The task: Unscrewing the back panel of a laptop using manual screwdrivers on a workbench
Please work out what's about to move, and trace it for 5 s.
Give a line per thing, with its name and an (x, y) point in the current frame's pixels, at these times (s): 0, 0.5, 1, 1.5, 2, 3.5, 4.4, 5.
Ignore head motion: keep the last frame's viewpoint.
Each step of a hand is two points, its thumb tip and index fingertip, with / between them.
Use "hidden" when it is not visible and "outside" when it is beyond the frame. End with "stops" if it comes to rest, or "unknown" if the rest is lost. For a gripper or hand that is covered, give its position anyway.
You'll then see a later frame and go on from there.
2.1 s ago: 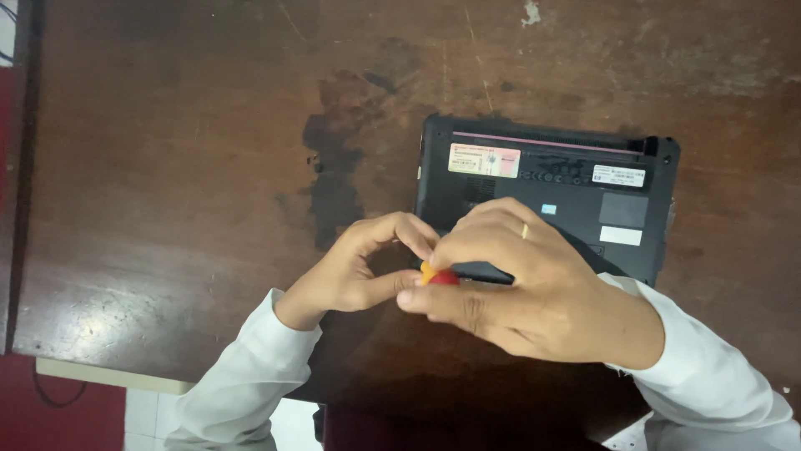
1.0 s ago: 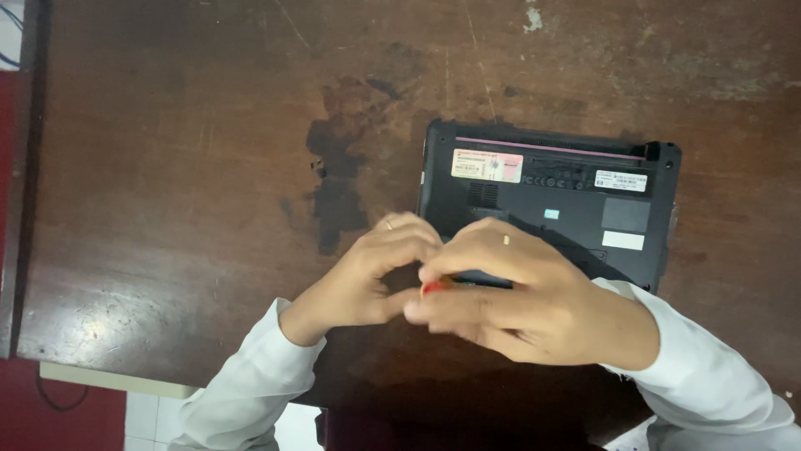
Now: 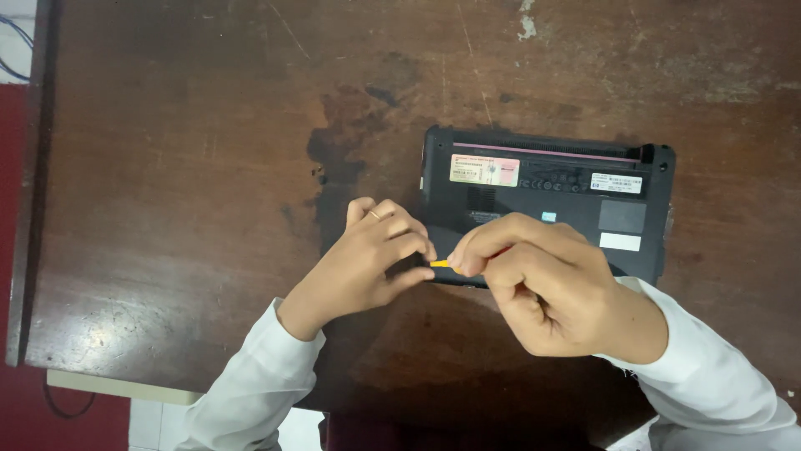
yellow screwdriver with red cap: (451, 264) (503, 221) (512, 217) (521, 217) (755, 308) (682, 270) (684, 289) (615, 332)
tiny dark screw: (428, 264) (368, 210) (309, 176) hidden hidden hidden hidden hidden
left hand: (438, 274)/(429, 259) (363, 209)/(363, 210) (301, 187)/(299, 174) (311, 193)/(314, 170) (475, 264)/(486, 251) (570, 292)/(591, 280) (539, 310)/(579, 260) (506, 327)/(536, 280)
right hand: (506, 257)/(508, 294) (553, 226)/(525, 249) (544, 223)/(522, 247) (520, 224)/(527, 212) (708, 299)/outside (645, 263)/(704, 254) (625, 276)/(749, 276) (572, 308)/(594, 308)

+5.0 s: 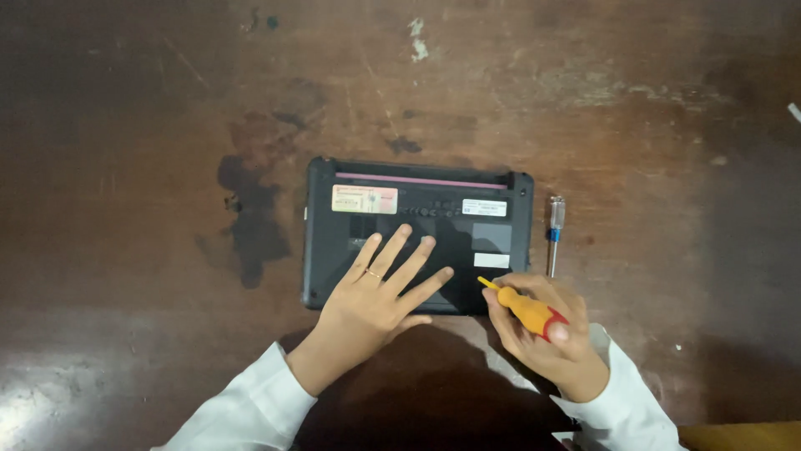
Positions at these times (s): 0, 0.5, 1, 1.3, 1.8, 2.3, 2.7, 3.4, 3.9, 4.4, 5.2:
yellow screwdriver with red cap: (523, 308) (510, 305) (521, 296) (527, 291) (519, 302) (523, 309) (533, 293) (529, 300) (536, 294) (533, 299) (547, 287)
left hand: (434, 320)/(451, 271) (433, 312)/(448, 272) (434, 296)/(453, 269) (434, 298)/(452, 269) (436, 306)/(453, 274) (437, 308)/(452, 275) (437, 307)/(453, 276) (440, 314)/(461, 293) (441, 331)/(445, 303) (434, 320)/(425, 301) (456, 352)/(475, 312)
right hand: (487, 292)/(504, 289) (493, 333)/(513, 324) (521, 320)/(534, 324) (528, 301)/(554, 295) (521, 337)/(537, 322) (530, 351)/(539, 324) (559, 316)/(567, 296) (539, 331)/(550, 318) (551, 321)/(560, 310) (532, 325)/(568, 308) (569, 312)/(611, 285)

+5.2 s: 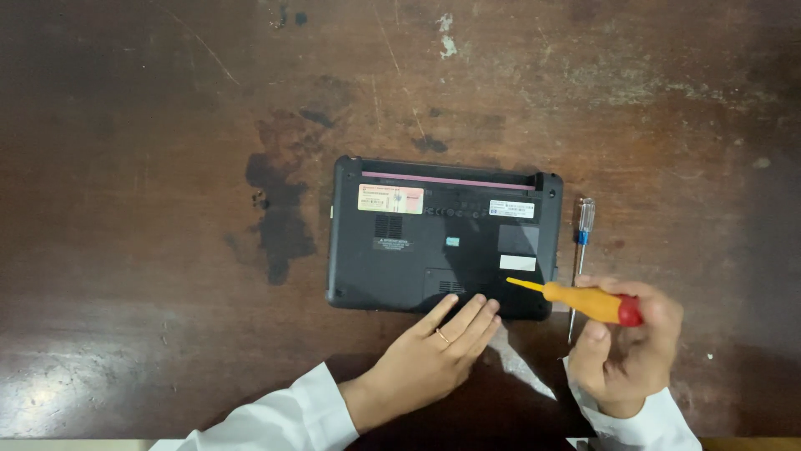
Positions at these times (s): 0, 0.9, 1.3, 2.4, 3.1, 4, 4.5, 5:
yellow screwdriver with red cap: (578, 298) (573, 303) (572, 303) (589, 289) (463, 299) (479, 292) (481, 292) (473, 285)
left hand: (479, 358)/(499, 318) (448, 327)/(462, 297) (433, 325)/(440, 302) (431, 315)/(435, 308) (435, 318)/(439, 305) stops
right hand: (601, 324)/(650, 300) (576, 308)/(616, 326) (582, 323)/(605, 328) (590, 293)/(644, 290) (463, 310)/(476, 304) (454, 283)/(500, 284) (459, 272)/(497, 280) (452, 273)/(493, 272)

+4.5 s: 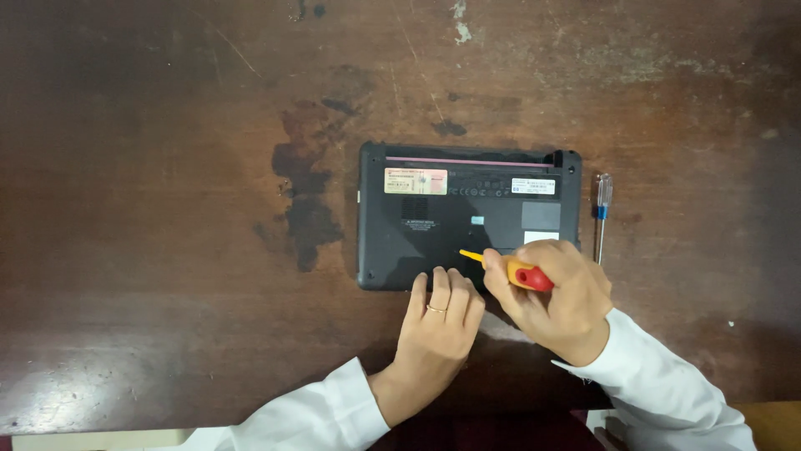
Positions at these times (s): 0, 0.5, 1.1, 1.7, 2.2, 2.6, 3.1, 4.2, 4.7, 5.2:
yellow screwdriver with red cap: (511, 268) (501, 262) (491, 261) (501, 302) (500, 286) (503, 283) (507, 279) (487, 290) (502, 277) (500, 256)
left hand: (466, 300)/(466, 282) (465, 301)/(466, 282) (464, 302)/(467, 282) (436, 249)/(454, 247) (496, 286)/(476, 280) (484, 267)/(476, 256) (507, 283)/(485, 258) (469, 276)/(458, 279) (475, 261)/(459, 258) (449, 264)/(454, 251)
right hand: (488, 250)/(526, 255) (481, 252)/(522, 248) (467, 293)/(509, 247) (500, 304)/(493, 308) (491, 281)/(462, 269) (511, 282)/(473, 285) (492, 289)/(470, 292) (477, 299)/(455, 282) (497, 272)/(461, 264) (496, 259)/(473, 237)

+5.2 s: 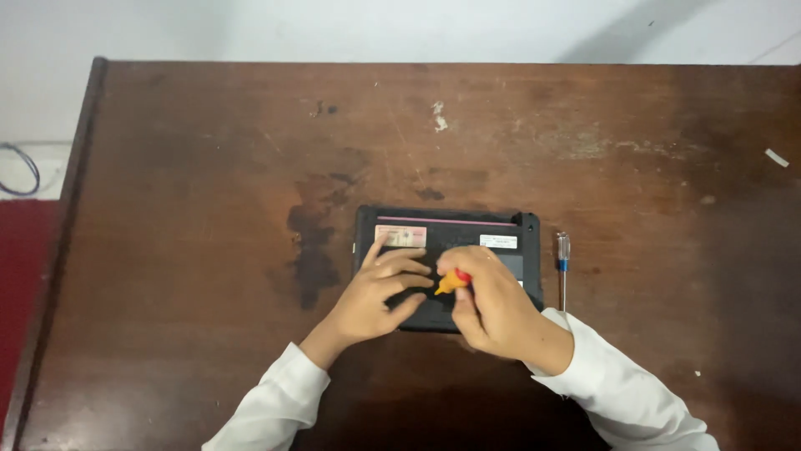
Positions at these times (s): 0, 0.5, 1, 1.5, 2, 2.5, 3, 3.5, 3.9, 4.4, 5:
yellow screwdriver with red cap: (452, 282) (436, 295) (424, 295) (421, 283) (444, 261) (569, 292) (574, 301) stops
screwdriver with clear and blue handle: (563, 279) (563, 279) (563, 279) (563, 279) (563, 279) (563, 279) (561, 292) (574, 279) (586, 282) (589, 290) (570, 307)
left hand: (424, 297)/(430, 286) (440, 336)/(434, 284) (439, 332)/(431, 280) (438, 331)/(434, 273) (433, 329)/(434, 278) (455, 340)/(466, 274) (469, 322)/(480, 255) (469, 316)/(480, 251) (472, 324)/(483, 257) (472, 317)/(483, 252) (473, 313)/(481, 249)
right hand: (456, 289)/(437, 270) (477, 303)/(470, 308) (466, 312)/(453, 299) (457, 297)/(456, 289) (483, 271)/(489, 269) (568, 265)/(573, 257) (566, 267)/(572, 275) (590, 273)/(596, 258) (606, 278)/(636, 265) (608, 289)/(645, 299) (596, 314)/(630, 335)

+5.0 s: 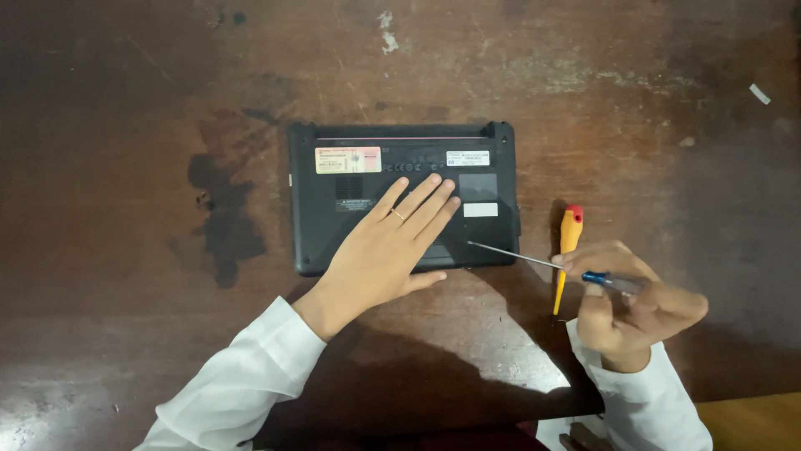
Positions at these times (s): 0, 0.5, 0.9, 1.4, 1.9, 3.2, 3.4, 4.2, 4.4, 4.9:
yellow screwdriver with red cap: (566, 254) (566, 254) (566, 254) (566, 254) (566, 254) (566, 254) (566, 254) (564, 258) (620, 216) (521, 241)
screwdriver with clear and blue handle: (569, 269) (569, 269) (524, 267) (506, 260) (560, 270) (545, 292) (699, 250) (550, 212) stops
left hand: (446, 276)/(456, 200) (446, 278)/(456, 201) (447, 276)/(456, 201) (443, 288)/(456, 205) (434, 277)/(451, 205) (444, 270)/(451, 212) (441, 276)/(451, 215) (426, 278)/(450, 237) stops
right hand: (597, 274)/(645, 302) (606, 278)/(647, 300) (530, 272)/(585, 314) (508, 251)/(555, 280) (566, 263)/(625, 284) (531, 279)/(541, 271) (679, 230)/outside (555, 234)/(566, 196) (622, 204)/(653, 178) (528, 255)/(574, 254)

